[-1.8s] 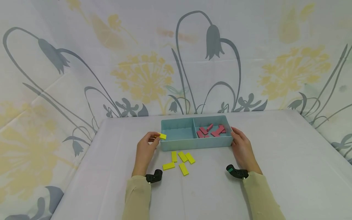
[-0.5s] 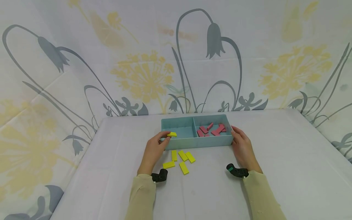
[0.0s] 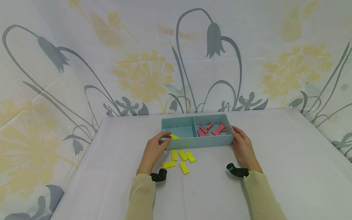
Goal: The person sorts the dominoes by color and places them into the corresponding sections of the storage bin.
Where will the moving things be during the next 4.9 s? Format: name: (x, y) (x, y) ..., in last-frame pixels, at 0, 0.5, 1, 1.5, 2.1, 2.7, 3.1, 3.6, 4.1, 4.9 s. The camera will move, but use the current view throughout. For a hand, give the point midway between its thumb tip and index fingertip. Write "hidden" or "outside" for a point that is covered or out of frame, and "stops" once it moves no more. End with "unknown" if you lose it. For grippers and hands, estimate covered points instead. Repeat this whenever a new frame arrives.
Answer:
left hand: (173, 136) (172, 135) (175, 143) (175, 150) (177, 153) (180, 155) (182, 156) (181, 157) (180, 158) (181, 155)

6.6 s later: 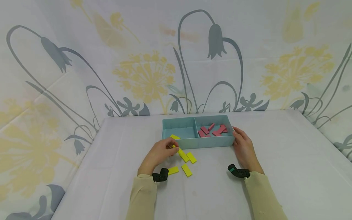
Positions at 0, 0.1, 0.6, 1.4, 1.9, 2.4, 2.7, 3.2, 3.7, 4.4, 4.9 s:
yellow domino: (178, 150) (178, 149) (178, 145) (174, 134) (173, 132) (172, 133) (171, 132) stops
left hand: (180, 148) (180, 147) (178, 142) (174, 135) (174, 132) (174, 134) (173, 133) (173, 133) (174, 133) (176, 136) (181, 141)

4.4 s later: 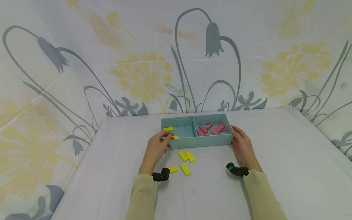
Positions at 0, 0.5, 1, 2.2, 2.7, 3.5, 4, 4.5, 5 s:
left hand: (175, 135) (179, 140) (182, 148) (185, 152) (186, 152) (184, 154) (185, 154) (183, 152) (184, 150)

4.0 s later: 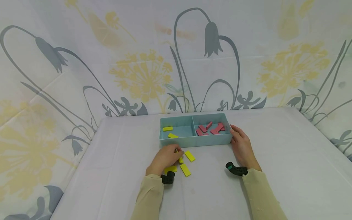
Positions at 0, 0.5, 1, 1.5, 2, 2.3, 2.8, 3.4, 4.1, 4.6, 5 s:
yellow domino: (180, 159) (180, 157) (181, 155) (181, 147) (179, 140) (179, 138) (178, 134) (178, 134) (185, 136) stops
left hand: (184, 154) (183, 152) (183, 150) (182, 142) (179, 137) (179, 136) stops

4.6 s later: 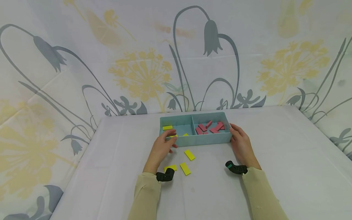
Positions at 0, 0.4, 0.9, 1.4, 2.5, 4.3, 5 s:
left hand: (178, 133) (178, 133) (177, 132) (180, 137) (185, 147) (190, 152) (192, 154)

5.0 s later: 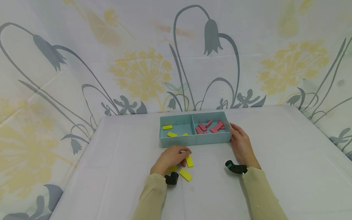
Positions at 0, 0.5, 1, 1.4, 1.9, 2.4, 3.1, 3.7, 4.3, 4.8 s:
yellow domino: (189, 161) (190, 161) (190, 161) (188, 161) (186, 160) (186, 159) (186, 154) (184, 150) (183, 140) (181, 133)
left hand: (191, 154) (194, 157) (192, 155) (190, 156) (189, 156) (189, 154) (186, 149) (185, 145) (182, 136) (179, 132)

